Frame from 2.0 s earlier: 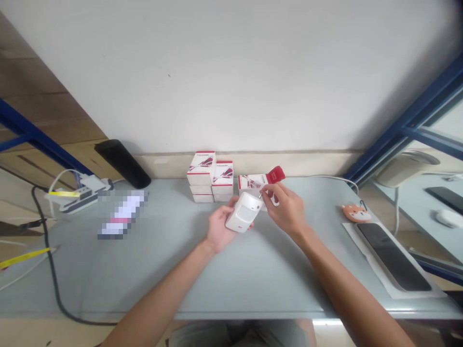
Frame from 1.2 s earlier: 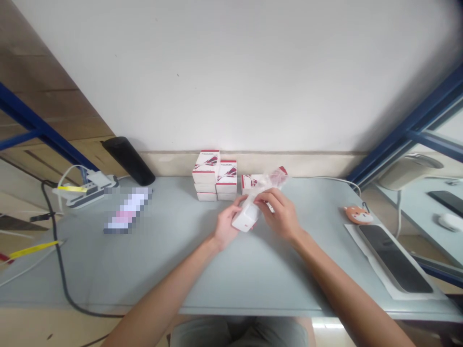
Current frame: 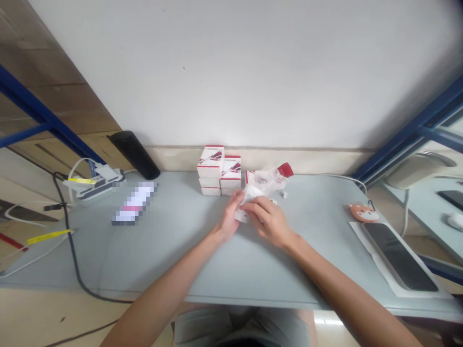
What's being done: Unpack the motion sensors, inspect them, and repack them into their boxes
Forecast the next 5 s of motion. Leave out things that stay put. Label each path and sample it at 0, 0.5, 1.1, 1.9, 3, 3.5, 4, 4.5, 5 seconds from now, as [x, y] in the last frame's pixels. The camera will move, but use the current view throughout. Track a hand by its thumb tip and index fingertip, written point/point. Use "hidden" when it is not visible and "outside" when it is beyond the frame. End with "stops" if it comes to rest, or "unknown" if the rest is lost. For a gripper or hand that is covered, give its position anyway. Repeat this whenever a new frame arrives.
white motion sensor: [247, 205] [243, 200] [246, 197] [250, 198] [247, 198] [245, 197] [247, 198] [251, 198] [251, 197]
clear plastic bag: [263, 186] [250, 187] [245, 189] [250, 192] [249, 195] [248, 194] [248, 195] [251, 195] [252, 194]
left hand: [243, 194]/[245, 197] [238, 192]/[241, 192] [240, 197]/[239, 188] [248, 214]/[248, 194] [253, 212]/[249, 192] [248, 206]/[245, 191] [253, 210]/[249, 197] stops
right hand: [253, 212]/[242, 210] [258, 200]/[260, 191] [251, 202]/[251, 194] [251, 209]/[257, 202] [250, 207]/[257, 205] [247, 211]/[249, 200] [248, 210]/[250, 202] [252, 208]/[254, 203] [254, 207]/[257, 204]

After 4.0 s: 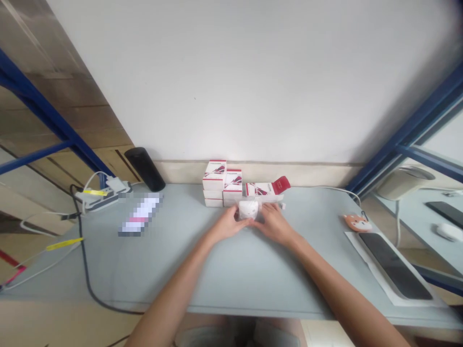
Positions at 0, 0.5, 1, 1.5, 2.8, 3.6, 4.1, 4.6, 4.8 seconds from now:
white motion sensor: [248, 209] [252, 209] [252, 209] [253, 209] [240, 204] [242, 205] [239, 205] [249, 204] [248, 204]
left hand: [254, 221]/[250, 208] [256, 220]/[251, 208] [256, 221]/[251, 208] [256, 222]/[251, 209] [237, 202]/[238, 193] [239, 204]/[242, 203] [236, 203]/[241, 203] [243, 206]/[243, 197] [246, 207]/[241, 198]
right hand: [249, 221]/[251, 214] [253, 219]/[255, 214] [255, 218]/[257, 215] [255, 218]/[257, 215] [262, 214]/[259, 205] [268, 206]/[261, 204] [253, 213]/[250, 204] [266, 202]/[264, 201] [272, 199]/[265, 199]

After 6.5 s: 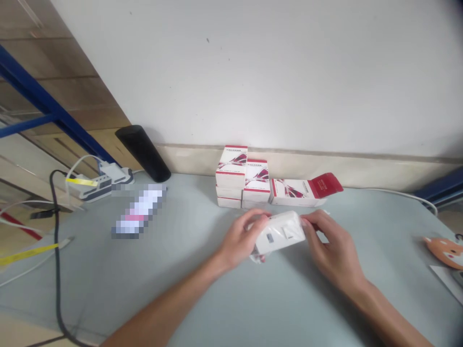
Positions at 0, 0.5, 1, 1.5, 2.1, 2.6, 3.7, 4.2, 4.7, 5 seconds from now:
white motion sensor: [279, 233] [279, 234] [282, 226] [274, 227] [341, 186] [376, 182] [301, 221] [300, 230] [294, 228] [298, 236]
clear plastic bag: [279, 235] [279, 234] [278, 224] [271, 224] [340, 183] [374, 179] [295, 214] [293, 223] [292, 222] [298, 233]
red and white sensor box: [295, 192] [295, 192] [295, 192] [295, 192] [295, 192] [323, 192] [291, 251] [294, 248] [298, 243] [299, 244]
left hand: [268, 218]/[271, 220] [257, 211]/[283, 216] [267, 219]/[281, 233] [258, 212]/[262, 226] [289, 225]/[287, 210] [323, 195]/[320, 182] [281, 233]/[290, 229] unknown
right hand: [303, 224]/[299, 229] [308, 222]/[303, 227] [312, 216]/[309, 226] [299, 234]/[300, 221] [343, 211]/[332, 187] [366, 191]/[372, 184] [321, 246]/[322, 224] [322, 255]/[327, 221] [316, 249]/[324, 211] [325, 244]/[315, 231]

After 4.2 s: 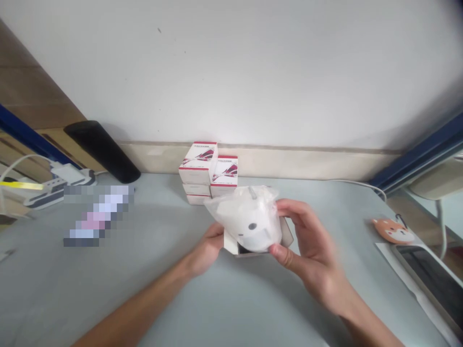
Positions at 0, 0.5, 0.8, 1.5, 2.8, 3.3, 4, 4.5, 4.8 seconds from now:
clear plastic bag: [246, 215] [247, 214] [252, 225] [246, 225] hidden hidden hidden hidden hidden
red and white sensor box: [252, 240] [249, 234] [252, 235] [249, 231] [238, 231] [245, 226] [249, 229] [246, 227] [248, 224]
white mounting bracket: hidden hidden hidden [295, 209] [236, 224] [243, 224] [247, 232] [245, 229] [249, 229]
small white bracket joint: [290, 204] [290, 204] [290, 204] [290, 204] [290, 204] [290, 204] [258, 223] hidden hidden
right hand: [271, 243]/[274, 210] [269, 239]/[272, 202] [278, 233]/[267, 221] [291, 208]/[286, 200] [254, 226]/[239, 236] [288, 200]/[278, 189] [274, 234]/[262, 227] [263, 224]/[262, 218] [269, 221]/[265, 209]

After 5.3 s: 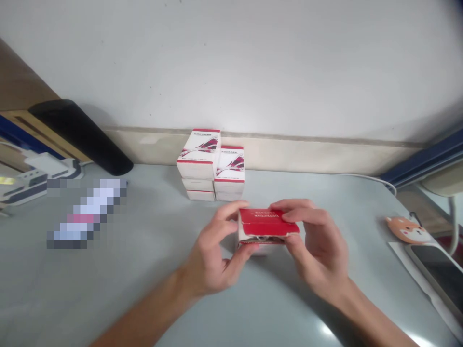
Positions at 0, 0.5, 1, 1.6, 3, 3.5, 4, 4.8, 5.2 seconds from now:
red and white sensor box: [266, 229] [264, 231] [254, 228] [239, 165] [378, 174] [378, 170] [386, 174] stops
red and white sensor box: [199, 153] [199, 153] [199, 153] [196, 154] [324, 163] [332, 158] [338, 163] stops
red and white sensor box: [198, 183] [198, 183] [198, 183] [199, 183] [312, 189] [320, 183] [325, 188] stops
red and white sensor box: [200, 195] [200, 195] [200, 195] [201, 196] [305, 200] [312, 195] stops
red and white sensor box: [229, 168] [229, 168] [229, 168] [229, 168] [345, 195] [351, 190] [362, 195] stops
red and white sensor box: [229, 196] [229, 196] [229, 196] [229, 196] [335, 206] [341, 201] [346, 206] stops
left hand: [250, 244]/[251, 225] [249, 241]/[257, 236] [232, 220]/[235, 214] [186, 174]/[170, 160] [315, 211]/[296, 161] [323, 198]/[306, 157] [282, 227]/[283, 211] [257, 224]/[266, 214] [255, 225]/[265, 218]
right hand: [281, 236]/[284, 222] [281, 237]/[284, 237] [262, 246]/[266, 203] [244, 190]/[250, 165] [370, 187]/[354, 170] [373, 184]/[364, 173] unknown

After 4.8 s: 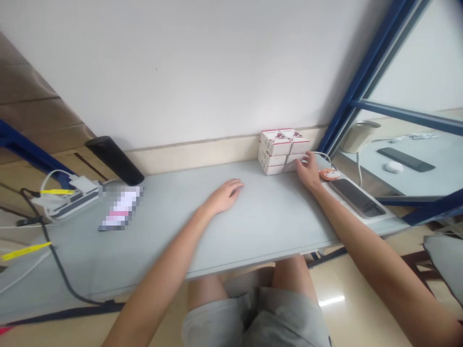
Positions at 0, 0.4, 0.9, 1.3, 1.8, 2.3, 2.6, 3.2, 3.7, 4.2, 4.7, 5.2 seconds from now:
red and white sensor box: [276, 142] [276, 142] [276, 142] [276, 142] [276, 142] [276, 142] [276, 142] [276, 142] [276, 142] [276, 142] [275, 144] [234, 166]
left hand: [240, 190]/[245, 186] [239, 192]/[245, 188] [236, 191]/[243, 188] [237, 191]/[243, 188] [237, 191]/[244, 188] [236, 191]/[243, 188] [236, 191]/[243, 188] [236, 191]/[243, 188] [236, 192]/[243, 188] [236, 191]/[243, 188] [235, 192]/[243, 189] [222, 171]/[221, 163]
right hand: [296, 160]/[303, 150] [296, 162]/[303, 151] [295, 162]/[299, 155] [294, 163]/[299, 154] [293, 163]/[300, 154] [292, 163]/[299, 155] [292, 163]/[299, 155] [292, 163]/[304, 149] [299, 162]/[314, 139] [278, 166]/[276, 146] [270, 158]/[273, 143] [242, 177]/[246, 168]

